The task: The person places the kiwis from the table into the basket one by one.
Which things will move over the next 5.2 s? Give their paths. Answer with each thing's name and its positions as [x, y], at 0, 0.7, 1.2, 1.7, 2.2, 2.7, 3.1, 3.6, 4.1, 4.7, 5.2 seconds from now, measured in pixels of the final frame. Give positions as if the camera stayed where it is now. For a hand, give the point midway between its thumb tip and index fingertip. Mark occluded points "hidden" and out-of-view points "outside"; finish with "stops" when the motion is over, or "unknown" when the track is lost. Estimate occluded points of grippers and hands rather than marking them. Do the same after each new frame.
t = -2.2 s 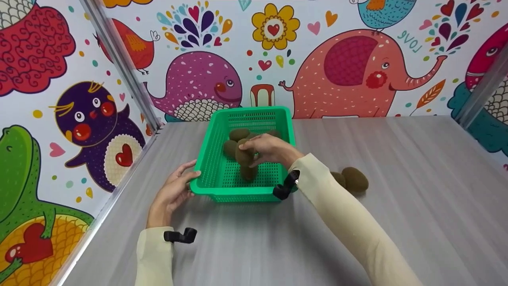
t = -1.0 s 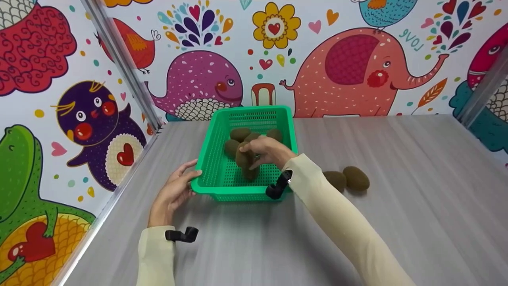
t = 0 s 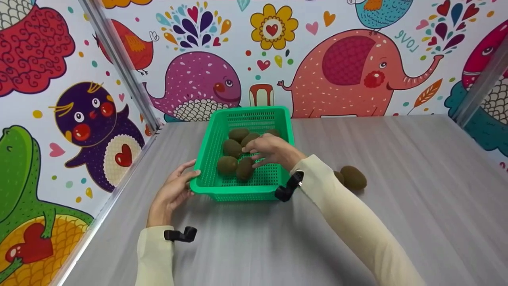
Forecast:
right hand: [246, 151] [274, 142] [290, 147] [309, 153] [331, 159] [345, 159] [352, 161] [353, 165] [349, 173] [349, 175] [353, 170]

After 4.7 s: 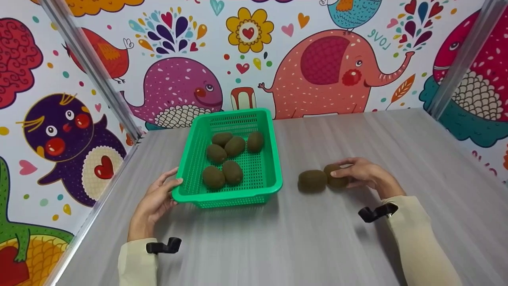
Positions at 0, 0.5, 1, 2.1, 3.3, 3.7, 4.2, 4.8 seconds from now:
brown kiwi: [336, 176] [337, 171] [338, 165] [325, 156] [287, 141] [268, 138] [251, 143] [245, 145]
right hand: [332, 173] [336, 167] [337, 163] [324, 154] [286, 138] [266, 135] [249, 141] [248, 141]

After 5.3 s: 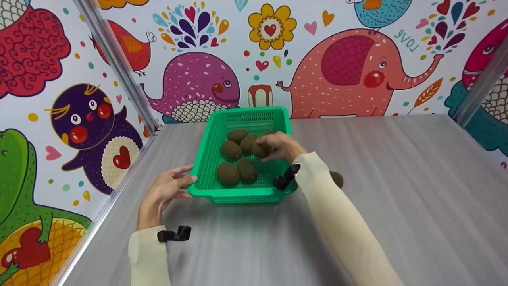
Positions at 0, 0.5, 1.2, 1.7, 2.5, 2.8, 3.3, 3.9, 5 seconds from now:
right hand: [263, 143] [263, 148] [264, 141] [272, 143] [299, 153] [309, 157] [325, 158] [332, 163] [321, 178]

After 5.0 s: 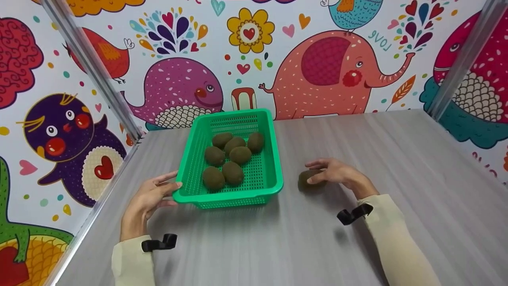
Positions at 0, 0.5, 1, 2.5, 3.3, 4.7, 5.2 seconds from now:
brown kiwi: [312, 180] [312, 179] [307, 174] [287, 153] [262, 150] [249, 157] [248, 159]
right hand: [306, 176] [307, 181] [303, 175] [286, 150] [261, 147] [249, 148] [250, 151]

